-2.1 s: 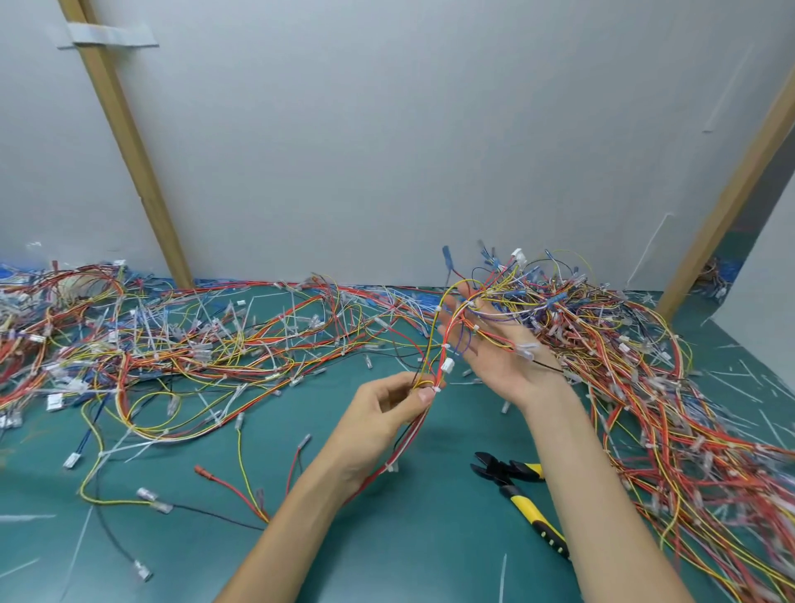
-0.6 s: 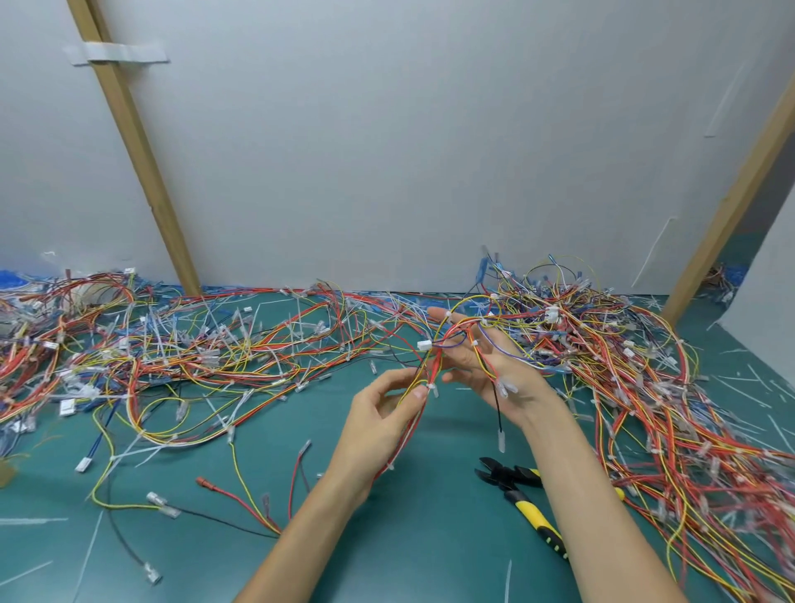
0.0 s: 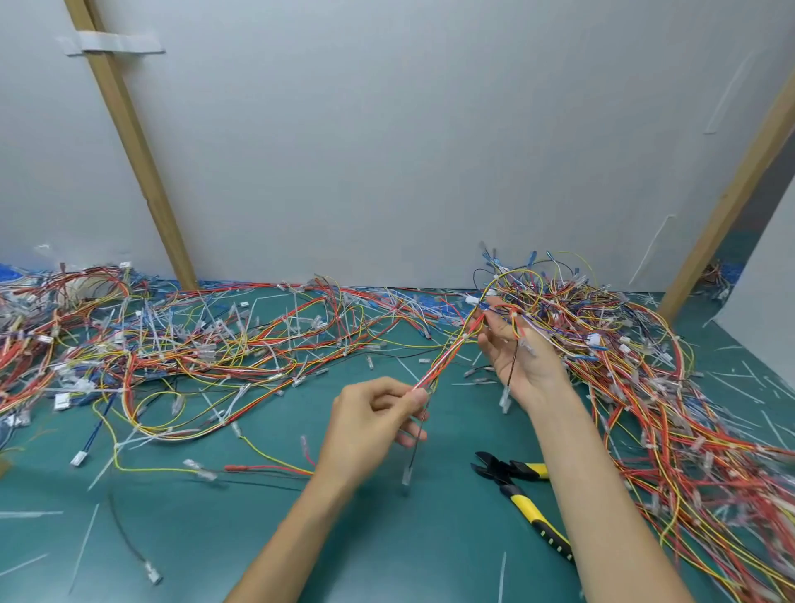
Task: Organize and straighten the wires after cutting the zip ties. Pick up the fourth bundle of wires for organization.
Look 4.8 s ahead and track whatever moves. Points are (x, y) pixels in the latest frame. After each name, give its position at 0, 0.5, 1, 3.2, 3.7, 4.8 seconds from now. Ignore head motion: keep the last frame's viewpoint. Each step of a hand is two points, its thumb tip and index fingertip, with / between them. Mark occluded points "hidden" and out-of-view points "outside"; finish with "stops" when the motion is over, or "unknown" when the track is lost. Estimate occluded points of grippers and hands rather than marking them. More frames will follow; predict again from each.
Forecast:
red and yellow wire bundle with zip ties: hidden hidden hidden hidden (260, 359) (299, 257)
left hand: (418, 392)/(421, 404) (381, 364)/(426, 367) (351, 348)/(415, 379) unknown
right hand: (486, 316)/(484, 299) (479, 317)/(473, 319) (471, 319)/(476, 310) unknown

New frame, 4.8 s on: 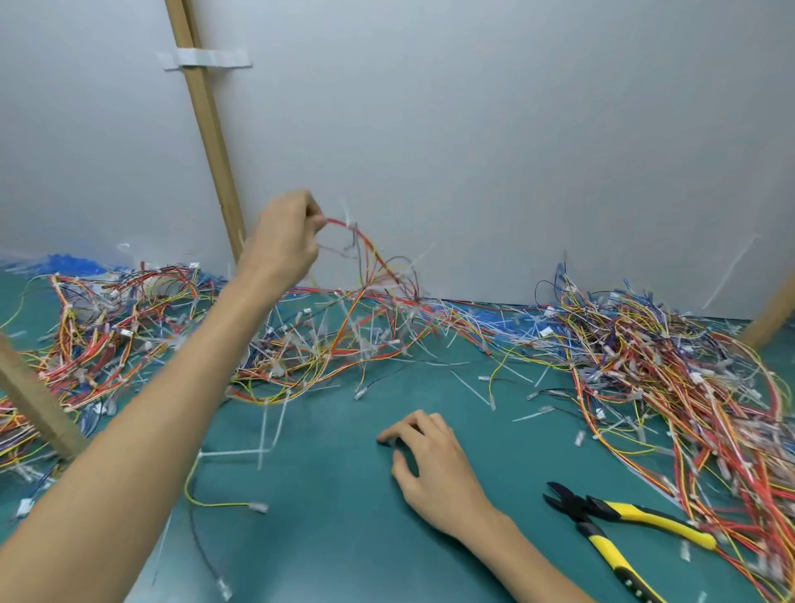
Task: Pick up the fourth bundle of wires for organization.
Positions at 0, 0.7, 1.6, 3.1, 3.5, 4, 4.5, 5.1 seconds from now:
red and yellow wire bundle with zip ties: (370, 267) (419, 312) (436, 392) (371, 343) (339, 304) (368, 342) (502, 357) (422, 353)
left hand: (317, 214)/(315, 219) (386, 273)/(380, 281) (403, 427)/(391, 437) (314, 370)/(334, 379) (205, 333)/(228, 340) (283, 348)/(301, 351) (461, 340)/(476, 328) (454, 454)/(445, 440)
right hand: (393, 449)/(378, 439) (417, 416)/(407, 425) (453, 358)/(456, 345) (446, 330)/(442, 334) (455, 331)/(464, 332) (443, 353)/(431, 348) (433, 392)/(411, 374) (483, 318)/(464, 323)

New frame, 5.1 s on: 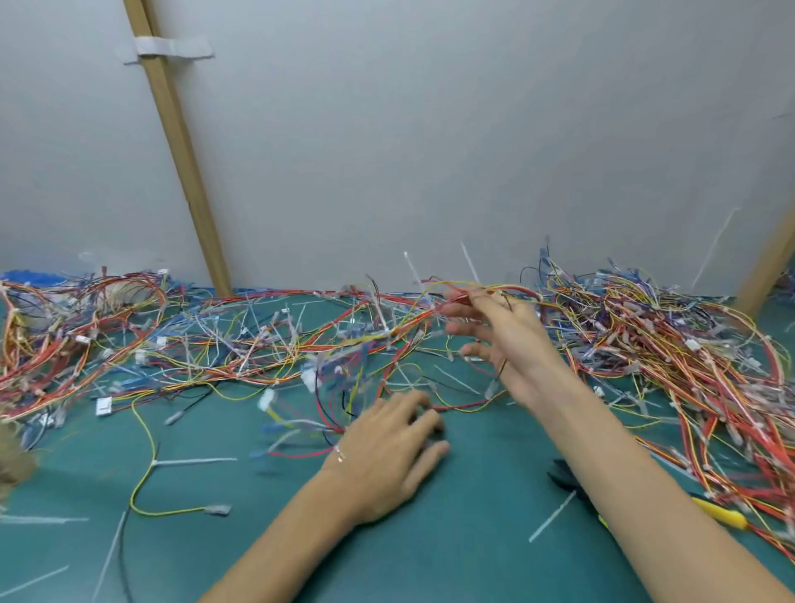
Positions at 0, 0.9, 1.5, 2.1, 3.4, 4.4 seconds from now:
red and yellow wire bundle with zip ties: (404, 329) (496, 293) (469, 294) (433, 333) (565, 285) (579, 327)
left hand: (445, 439)/(435, 427) (340, 352)/(349, 335) (423, 291)/(416, 302) (415, 307)/(424, 311) (451, 272)/(498, 300) (581, 539)/(569, 556)
right hand: (466, 287)/(446, 293) (535, 255)/(521, 263) (506, 299)/(498, 332) (448, 295)/(436, 298) (561, 189)/(550, 194) (556, 243)/(551, 216)

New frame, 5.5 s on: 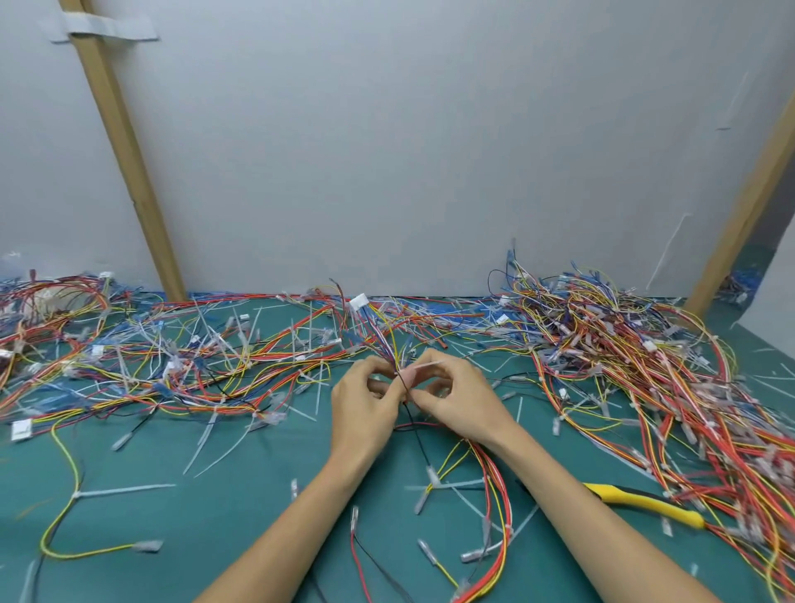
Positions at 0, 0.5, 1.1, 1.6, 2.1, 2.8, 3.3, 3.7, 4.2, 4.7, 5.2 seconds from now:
red and yellow wire bundle with zip ties: (478, 454) (475, 451) (476, 462) (451, 442) (460, 434) (465, 434) (459, 438) (457, 440) (456, 435) (460, 434) (441, 435)
left hand: (413, 371)/(400, 380) (407, 368)/(405, 382) (407, 369)/(396, 383) (390, 363)/(388, 360) (407, 374)/(398, 369) (401, 372)/(408, 373) (408, 374)/(410, 378) (401, 378)/(405, 384) (397, 387)/(404, 387) (410, 379)/(407, 379) (391, 374)/(383, 366)
right hand: (412, 392)/(407, 384) (415, 361)/(426, 388) (415, 367)/(428, 385) (405, 402)/(399, 394) (428, 371)/(423, 356) (434, 377)/(410, 366) (409, 383)/(407, 392) (411, 391)/(420, 399) (416, 400)/(422, 406) (435, 373)/(427, 398) (435, 382)/(433, 385)

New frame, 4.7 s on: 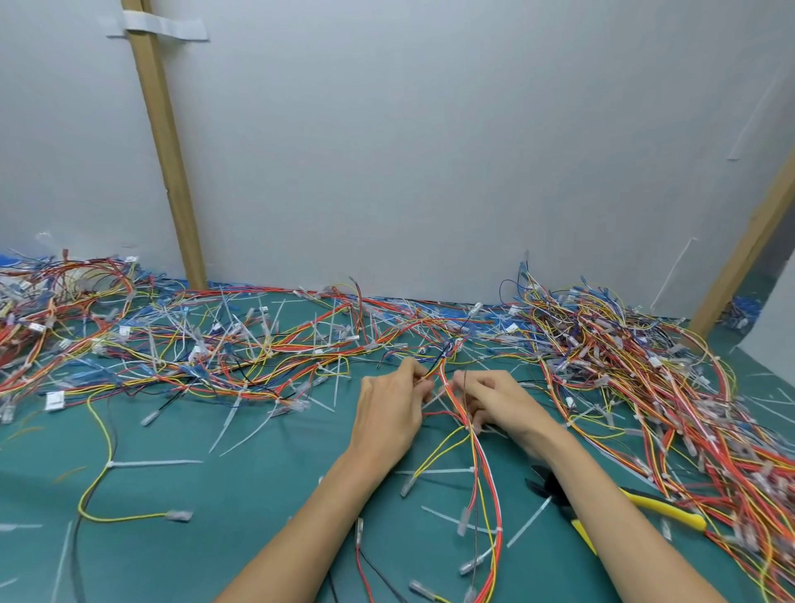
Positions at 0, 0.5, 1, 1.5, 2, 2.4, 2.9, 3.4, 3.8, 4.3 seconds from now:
red and yellow wire bundle with zip ties: (472, 433) (454, 432) (459, 435) (470, 435) (470, 434) (469, 434) (469, 451) (467, 456) (447, 425) (429, 413)
left hand: (427, 377)/(424, 377) (409, 371)/(402, 363) (415, 370)/(409, 359) (455, 386)/(452, 385) (450, 393)/(458, 390) (455, 391)/(459, 380) (441, 402)/(449, 407) (433, 402)/(438, 394) (423, 351)/(421, 355) (430, 299)/(440, 314)
right hand: (450, 373)/(441, 396) (451, 381)/(449, 384) (440, 412)/(441, 427) (460, 378)/(446, 376) (460, 370)/(450, 376) (455, 387)/(465, 411) (446, 406)/(465, 406) (448, 402)/(465, 405) (443, 444)/(440, 436) (445, 462)/(440, 439)

